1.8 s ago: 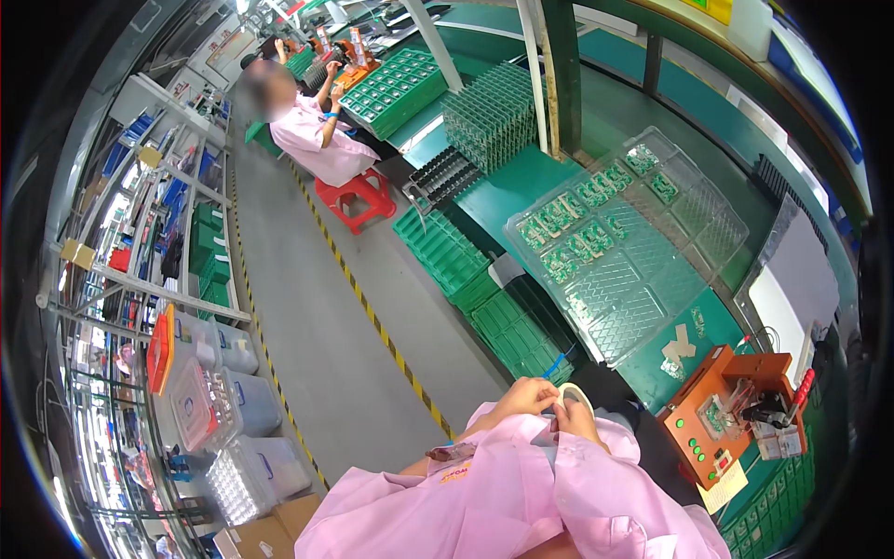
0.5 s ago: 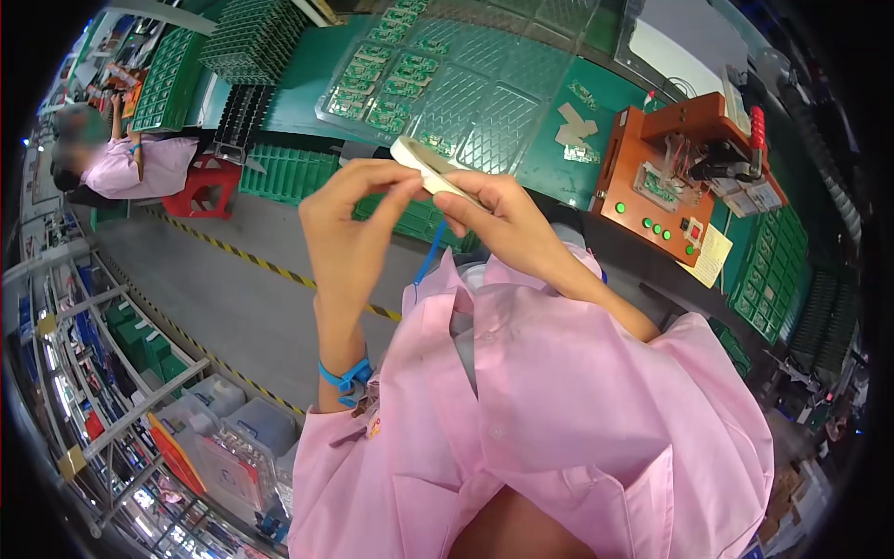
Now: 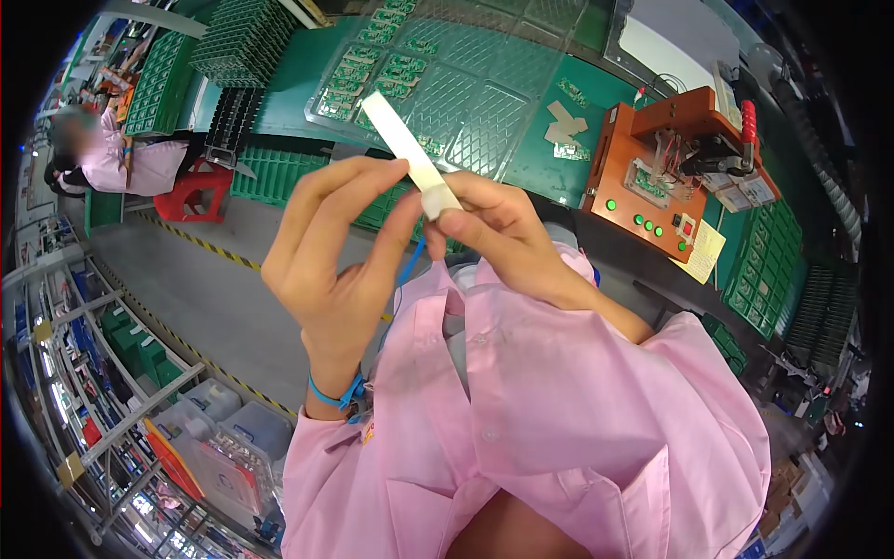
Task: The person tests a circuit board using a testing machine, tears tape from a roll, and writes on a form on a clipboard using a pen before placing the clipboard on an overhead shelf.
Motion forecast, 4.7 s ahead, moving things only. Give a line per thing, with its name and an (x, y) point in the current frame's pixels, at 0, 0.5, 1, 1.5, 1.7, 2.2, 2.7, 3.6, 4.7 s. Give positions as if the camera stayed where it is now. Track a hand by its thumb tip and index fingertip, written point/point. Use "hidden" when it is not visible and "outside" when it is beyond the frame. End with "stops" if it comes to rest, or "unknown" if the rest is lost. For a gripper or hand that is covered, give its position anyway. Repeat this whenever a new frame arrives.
roll of cream masking tape: (409, 154) (431, 144) (451, 123) (439, 142) (438, 132) (418, 126) (405, 117) (348, 141) (360, 146)
left hand: (403, 203)/(398, 165) (400, 227)/(393, 188) (388, 201)/(371, 182) (374, 221)/(357, 214) (373, 209)/(366, 196) (350, 203)/(345, 188) (335, 189)/(336, 181) (301, 219)/(297, 217) (341, 183)/(329, 169)
right hand: (435, 220)/(403, 209) (429, 254)/(407, 212) (422, 243)/(409, 206) (416, 247)/(396, 213) (416, 241)/(394, 206) (422, 225)/(405, 197) (408, 212)/(393, 192) (361, 223)/(331, 200) (372, 215)/(359, 201)

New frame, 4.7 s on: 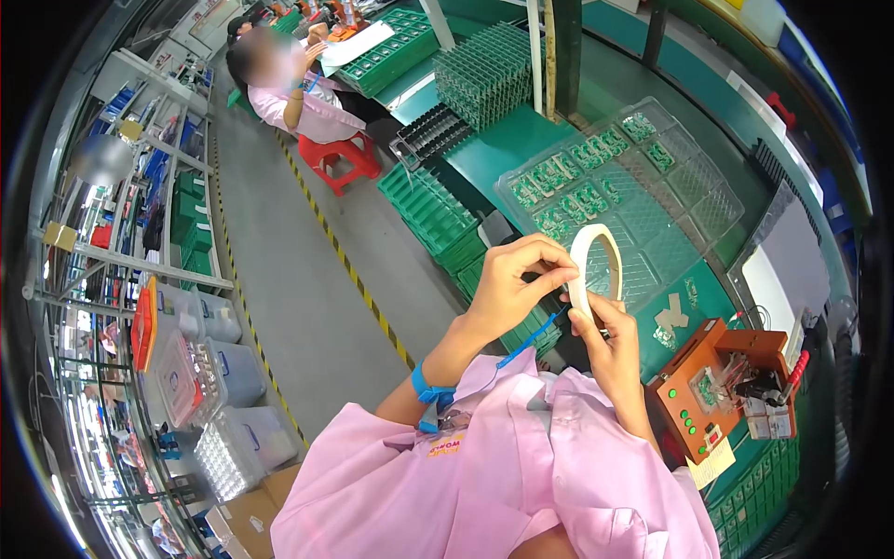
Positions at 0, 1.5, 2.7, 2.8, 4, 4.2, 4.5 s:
roll of cream masking tape: (596, 270) (637, 305) (719, 483) (723, 479) (721, 464) stops
small piece of masking tape: hidden (618, 291) (627, 345) (632, 341) hidden hidden hidden
left hand: (570, 283)/(571, 269) (620, 302)/(629, 294) (628, 346)/(629, 340) (630, 341)/(631, 337) (645, 345)/(643, 343) (642, 342)/(639, 341) (640, 351)/(636, 348)
right hand: (571, 316)/(565, 300) (624, 313)/(620, 318) (708, 483)/(704, 488) (715, 472)/(714, 476) (661, 382)/(676, 359) (660, 380)/(673, 358) (604, 386)/(596, 343)

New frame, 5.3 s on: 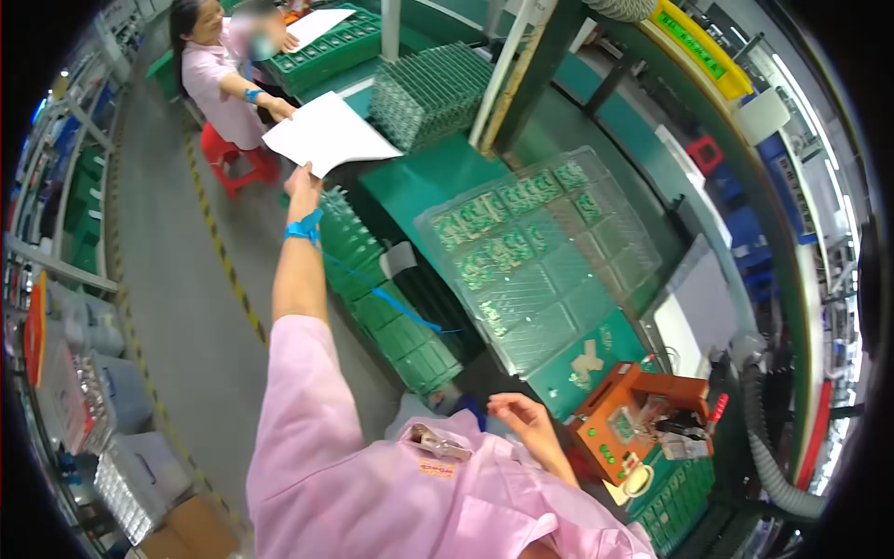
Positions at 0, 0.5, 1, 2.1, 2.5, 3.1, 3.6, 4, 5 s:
blank form sheet: (330, 134) (538, 330) (677, 424) (823, 372) (824, 387) stops
pink cartoon clipboard: hidden hidden hidden (814, 310) (736, 338) (591, 400) (582, 395) (599, 395) (625, 406)
small printed paper slip: hidden hidden hidden (859, 298) (786, 335) (636, 356) (626, 351) (698, 513) (680, 489)
filled-in form sheet: hidden hidden hidden (811, 312) (733, 341) (587, 407) (577, 404) (599, 395) (638, 411)
left hand: (295, 152)/(306, 152) (431, 405)/(444, 399) unknown
right hand: (499, 414)/(493, 398) (540, 407)/(583, 356) (700, 488)/(716, 471) (824, 413)/(828, 404) (816, 383)/(821, 359) (641, 360)/(644, 335) (634, 362)/(629, 347) (686, 523)/(687, 515) (639, 426)/(640, 420)

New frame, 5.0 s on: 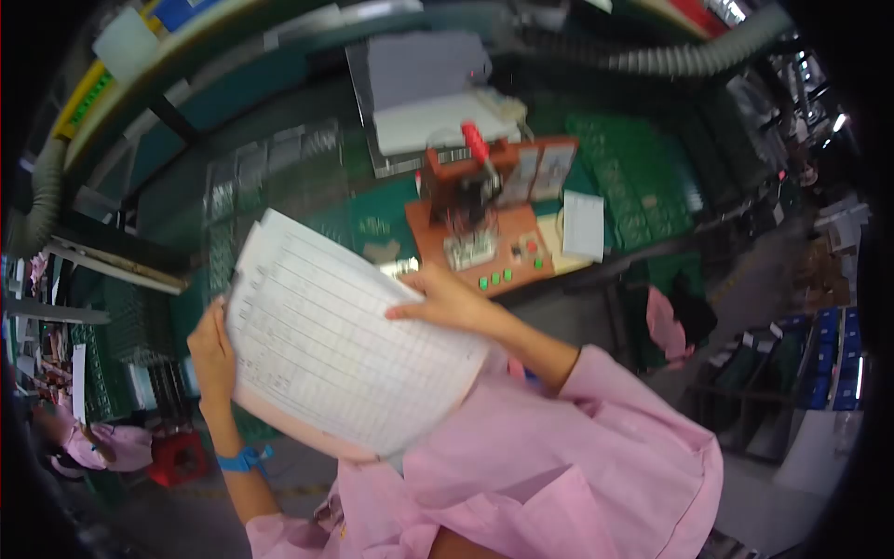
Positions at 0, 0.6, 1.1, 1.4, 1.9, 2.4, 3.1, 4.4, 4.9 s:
pink cartoon clipboard: (349, 340) (343, 336) (337, 331) (333, 336) (337, 331) (326, 338) (292, 370) (301, 360) (301, 360)
filled-in form sheet: (349, 340) outside outside outside outside outside (382, 240) (304, 354) (299, 358)
left hand: (219, 318)/(220, 304) (222, 299)/(223, 287) (215, 300)/(216, 287) (211, 306)/(211, 292) (213, 302)/(213, 289) (199, 311)/(201, 297) (187, 327)/(192, 317) (191, 330)/(192, 323) (199, 323)/(197, 313)

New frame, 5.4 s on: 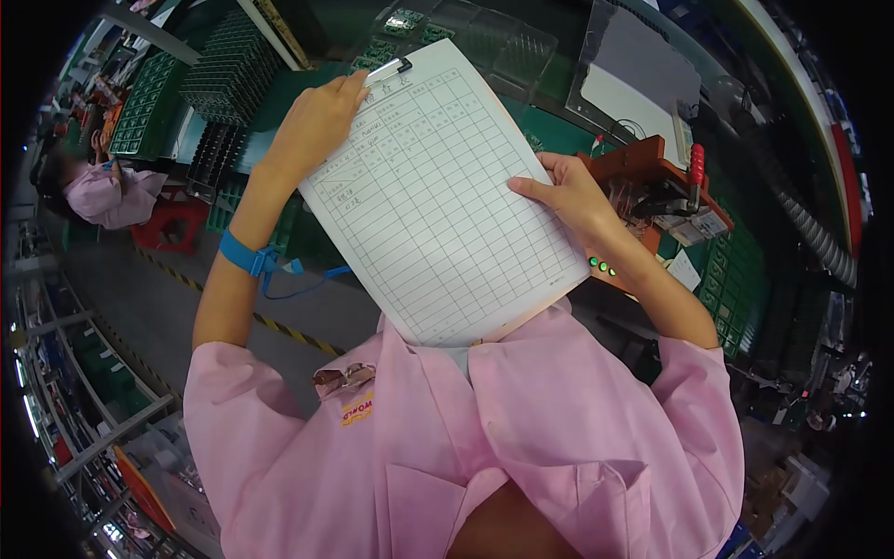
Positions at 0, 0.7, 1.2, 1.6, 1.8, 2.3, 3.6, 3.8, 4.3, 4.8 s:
blank form sheet: hidden hidden hidden hidden hidden hidden (463, 218) (457, 207) (410, 196) (379, 208)
pink cartoon clipboard: (441, 200) (443, 200) (440, 200) (442, 204) (452, 191) (458, 211) (462, 215) (456, 202) (410, 192) (406, 204)
filled-in form sheet: (441, 200) (443, 200) (440, 200) (442, 201) (452, 187) (458, 208) (419, 79) (410, 105) (355, 92) (340, 88)
left hand: (365, 93)/(363, 74) (363, 92)/(360, 70) (360, 93)/(356, 67) (398, 136)/(398, 88) (401, 310)/(435, 232) (424, 291)/(446, 247) (372, 85)/(370, 85) (376, 95)/(374, 81) (300, 207)/(298, 192) (273, 212)/(281, 197)

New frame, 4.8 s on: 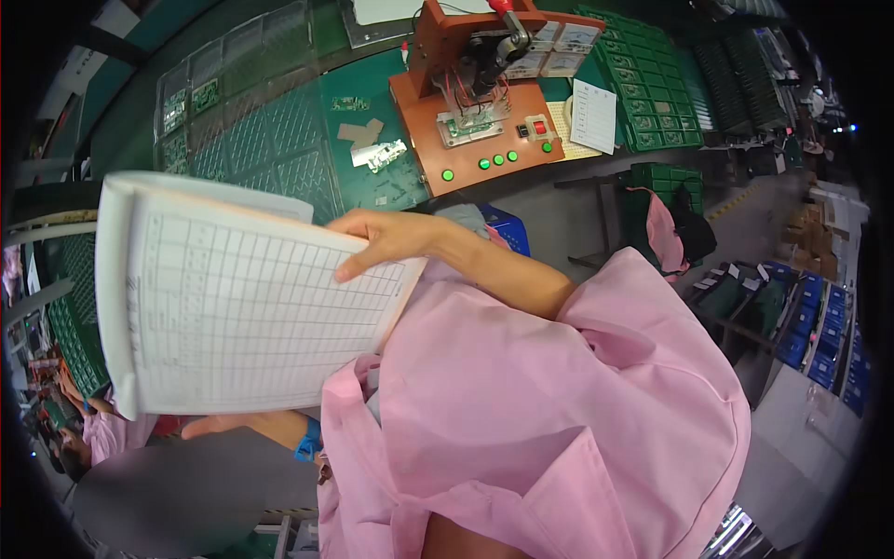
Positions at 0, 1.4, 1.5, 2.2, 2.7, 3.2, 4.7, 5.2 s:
blank form sheet: (244, 305) (287, 257) (314, 249) (370, 208) (330, 239) (320, 233) hidden (308, 243)
pink cartoon clipboard: (240, 302) (284, 254) (312, 247) (367, 201) (330, 239) (319, 231) hidden (308, 243)
filled-in form sheet: (117, 286) (193, 173) (235, 161) (329, 59) (274, 162) (266, 173) hidden (273, 176)
brown pen: hidden (242, 244) (334, 152) (514, 107) (364, 145) (298, 162) hidden (288, 208)
left hand: (189, 373)/(189, 350) (242, 292)/(245, 274) (262, 288)/(264, 270) (320, 282)/(316, 253) (290, 264)/(292, 251) (287, 261)/(288, 253) unknown
right hand: (344, 282)/(322, 265) (211, 144)/(187, 154) (332, 51)/(294, 59) (642, 15)/outside (340, 124)/(334, 122) (288, 140)/(276, 151) unknown

